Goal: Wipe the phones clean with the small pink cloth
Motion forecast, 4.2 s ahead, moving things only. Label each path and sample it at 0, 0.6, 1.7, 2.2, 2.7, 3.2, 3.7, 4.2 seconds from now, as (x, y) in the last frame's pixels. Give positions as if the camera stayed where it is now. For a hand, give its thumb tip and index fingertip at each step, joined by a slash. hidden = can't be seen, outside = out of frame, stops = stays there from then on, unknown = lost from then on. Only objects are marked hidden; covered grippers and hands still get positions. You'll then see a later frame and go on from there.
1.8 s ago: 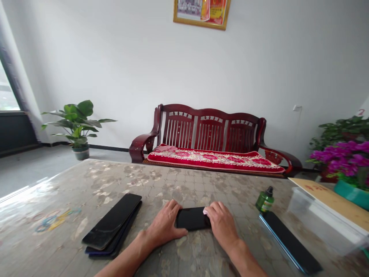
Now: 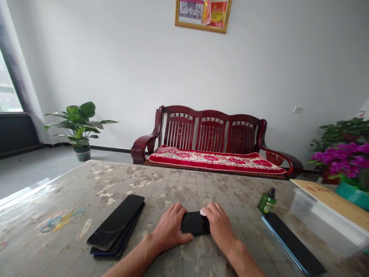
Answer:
small pink cloth: (203, 212) (199, 215) (206, 218) (209, 220) (207, 220) (207, 221) (205, 219) (205, 216)
right hand: (207, 214)/(201, 216) (204, 217)/(199, 220) (213, 221)/(205, 223) (215, 224)/(207, 225) (212, 223)/(206, 226) (211, 223)/(206, 226) (209, 221)/(204, 225) (211, 219)/(204, 221)

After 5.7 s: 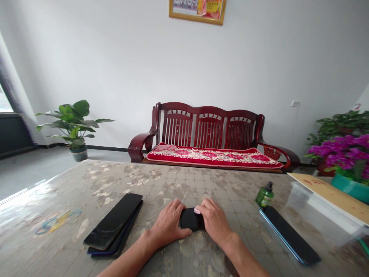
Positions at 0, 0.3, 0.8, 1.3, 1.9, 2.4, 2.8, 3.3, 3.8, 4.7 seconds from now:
small pink cloth: (197, 210) (203, 206) (203, 207) (205, 208) (205, 211) (207, 214) (199, 215) (198, 209) (205, 207) (198, 206)
left hand: (187, 230)/(186, 214) (187, 231)/(186, 213) (187, 231)/(186, 213) (187, 231)/(186, 213) (186, 232)/(186, 213) (186, 230)/(186, 213) (186, 230)/(186, 213) (187, 230)/(186, 214) (187, 229)/(185, 212) (187, 220)/(191, 212)
right hand: (201, 210)/(196, 214) (207, 207)/(202, 211) (207, 209)/(202, 213) (210, 209)/(204, 213) (211, 212)/(205, 216) (214, 215)/(207, 219) (205, 217)/(199, 220) (202, 209)/(197, 213) (211, 207)/(205, 212) (202, 209)/(197, 207)

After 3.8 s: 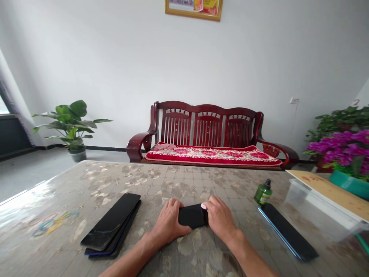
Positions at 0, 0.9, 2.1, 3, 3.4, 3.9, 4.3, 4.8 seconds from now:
small pink cloth: (204, 205) (196, 205) (195, 209) (202, 201) (198, 204) (196, 204) (195, 203) (202, 198)
left hand: (185, 228)/(183, 211) (186, 219)/(189, 211) (184, 217)/(185, 216) (185, 215)/(187, 213) (186, 214)/(188, 213) (184, 212)/(186, 212) (184, 210)/(186, 210) (184, 209)/(185, 209)
right hand: (209, 206)/(203, 210) (200, 208)/(195, 206) (199, 214)/(192, 207) (206, 204)/(200, 201) (202, 207)/(196, 203) (200, 207)/(193, 202) (199, 205)/(193, 201) (206, 201)/(200, 198)

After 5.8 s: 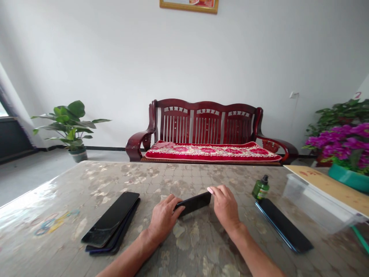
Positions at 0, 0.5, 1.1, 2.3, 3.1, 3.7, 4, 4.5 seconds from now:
dark smartphone: (193, 204) (194, 204) (189, 205) (190, 203) (194, 204) (197, 203) (199, 208) (196, 210)
small pink cloth: (210, 189) (213, 198) (192, 200) (204, 196) (214, 191) (212, 192) (215, 193) (212, 196)
left hand: (182, 206)/(182, 205) (182, 206)/(183, 205) (184, 207)/(185, 207) (178, 203)/(182, 195) (183, 211)/(188, 207) (187, 216)/(194, 209) (192, 227)/(199, 220) (191, 233)/(199, 224)
right hand: (214, 192)/(209, 191) (215, 195)/(211, 198) (196, 201)/(191, 199) (207, 197)/(203, 197) (215, 192)/(213, 190) (212, 194)/(210, 194) (215, 195)/(213, 193) (212, 196)/(211, 196)

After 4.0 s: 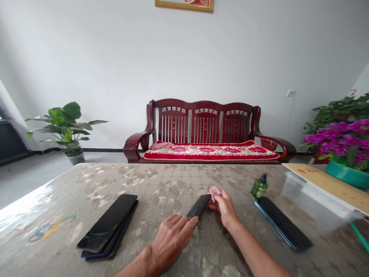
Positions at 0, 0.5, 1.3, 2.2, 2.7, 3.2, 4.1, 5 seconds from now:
dark smartphone: (198, 209) (195, 211) (200, 223) stops
small pink cloth: (214, 193) (210, 196) (203, 196) (192, 204) (192, 205) (195, 201) (195, 209) (193, 201)
left hand: (191, 229)/(198, 221) (190, 235)/(198, 225) (207, 265)/(207, 235) (199, 255)/(204, 234) stops
right hand: (214, 195)/(212, 193) (211, 196)/(210, 196) (205, 195)/(203, 196) (197, 206)/(192, 210) (197, 206)/(191, 209) (201, 203)/(195, 207) (201, 209)/(196, 215) (199, 202)/(194, 207)

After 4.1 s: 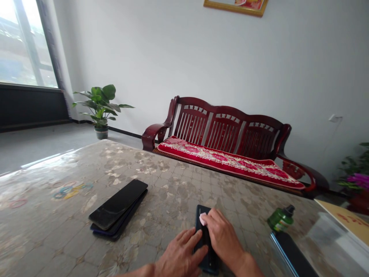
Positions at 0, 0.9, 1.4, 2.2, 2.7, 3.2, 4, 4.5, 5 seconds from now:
small pink cloth: (203, 219) (202, 209) (201, 208) (200, 221) (198, 220) (197, 215) (200, 214) (203, 214) (205, 228)
right hand: (210, 221)/(203, 226) (208, 212)/(201, 216) (207, 210)/(201, 214) (205, 222)/(198, 227) (204, 222)/(197, 226) (203, 218)/(197, 222) (207, 217)/(198, 219) (209, 217)/(201, 220) (212, 231)/(203, 233)

